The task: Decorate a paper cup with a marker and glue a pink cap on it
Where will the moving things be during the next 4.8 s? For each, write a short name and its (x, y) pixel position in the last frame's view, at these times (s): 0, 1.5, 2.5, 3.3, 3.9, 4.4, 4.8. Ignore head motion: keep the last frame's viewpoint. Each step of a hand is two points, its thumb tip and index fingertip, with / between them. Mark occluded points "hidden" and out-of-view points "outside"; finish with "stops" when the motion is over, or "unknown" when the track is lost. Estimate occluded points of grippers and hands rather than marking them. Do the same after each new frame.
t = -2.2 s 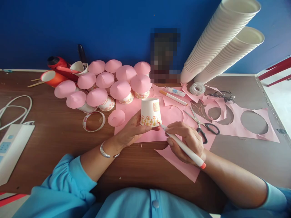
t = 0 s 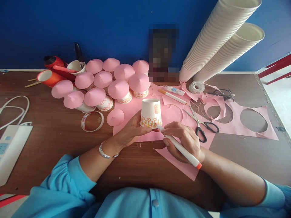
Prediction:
white marker with orange end: (180, 148) (181, 149) (180, 149) (185, 144) stops
left hand: (154, 129)/(157, 112) (156, 128)/(158, 112) (155, 128)/(157, 114) (148, 124)/(153, 115) (149, 125)/(153, 117) (149, 126)/(154, 116) (148, 125)/(153, 112)

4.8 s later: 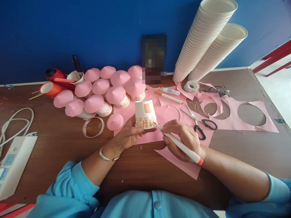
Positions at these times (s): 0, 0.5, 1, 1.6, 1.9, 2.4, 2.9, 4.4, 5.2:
white paper cup with orange drawings: (145, 114) (146, 115) (145, 115) (145, 116) (148, 122) (151, 120) (144, 115) stops
white marker with orange end: (180, 145) (180, 145) (179, 144) (181, 127) (174, 124) (172, 123) (177, 146) (173, 146) (173, 145)
left hand: (145, 127)/(149, 114) (145, 128)/(149, 115) (145, 128)/(149, 113) (141, 129)/(150, 119) (139, 137)/(154, 124) (157, 139)/(153, 114) (150, 129)/(148, 112) stops
right hand: (166, 135)/(162, 133) (166, 136)/(161, 133) (166, 135)/(162, 133) (161, 135)/(165, 118) (154, 141)/(163, 113) (158, 131)/(160, 112) (167, 141)/(159, 128) (162, 138)/(157, 136) (163, 137)/(159, 135)

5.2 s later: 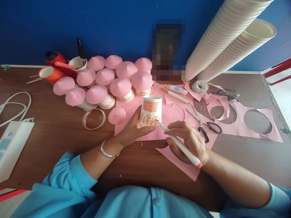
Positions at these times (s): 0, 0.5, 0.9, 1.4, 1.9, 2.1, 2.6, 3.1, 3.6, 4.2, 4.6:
left hand: (156, 127)/(154, 108) (156, 128)/(154, 109) (153, 124)/(154, 107) (151, 125)/(157, 112) (151, 122)/(157, 111) (150, 125)/(156, 111) (155, 128)/(158, 115) (157, 128)/(159, 116) (157, 130)/(159, 116) (157, 127)/(160, 116) (155, 127)/(160, 116)

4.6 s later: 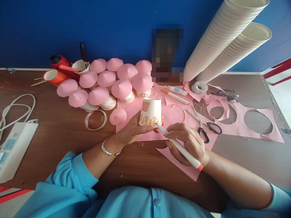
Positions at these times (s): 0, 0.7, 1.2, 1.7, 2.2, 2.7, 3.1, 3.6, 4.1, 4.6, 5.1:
left hand: (155, 128)/(160, 117) (156, 128)/(160, 118) (156, 128)/(160, 118) (156, 128)/(160, 117) (151, 123)/(157, 114) (156, 126)/(155, 121) stops

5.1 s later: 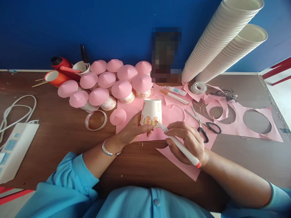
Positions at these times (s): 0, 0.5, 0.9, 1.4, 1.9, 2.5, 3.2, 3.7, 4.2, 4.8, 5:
left hand: (155, 126)/(156, 122) (155, 126)/(156, 121) (154, 124)/(155, 115) (152, 123)/(153, 116) (151, 122)/(154, 116) (153, 125)/(156, 118) stops

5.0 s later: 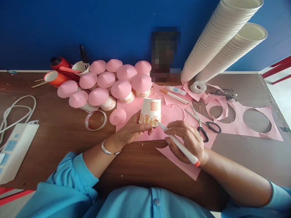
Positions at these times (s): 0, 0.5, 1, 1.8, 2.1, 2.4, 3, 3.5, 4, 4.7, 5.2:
white marker with orange end: (179, 144) (179, 145) (185, 133) (207, 173) (196, 160) (191, 157) (183, 151) (181, 150) (181, 151) (183, 150) (181, 150)
left hand: (154, 125)/(156, 119) (154, 125)/(156, 118) (150, 122)/(156, 114) (154, 135)/(156, 121) (153, 133)/(154, 121) (152, 128)/(155, 117) (154, 129)/(155, 119) (155, 130)/(156, 118) (155, 130)/(156, 119) (152, 128)/(154, 118) (153, 128)/(155, 119)
right hand: (168, 136)/(165, 134) (168, 138)/(165, 136) (169, 135)/(170, 124) (182, 155)/(175, 141) (179, 145)/(180, 142) (172, 142)/(173, 141) (167, 139)/(166, 137) (166, 138)/(165, 136) stops

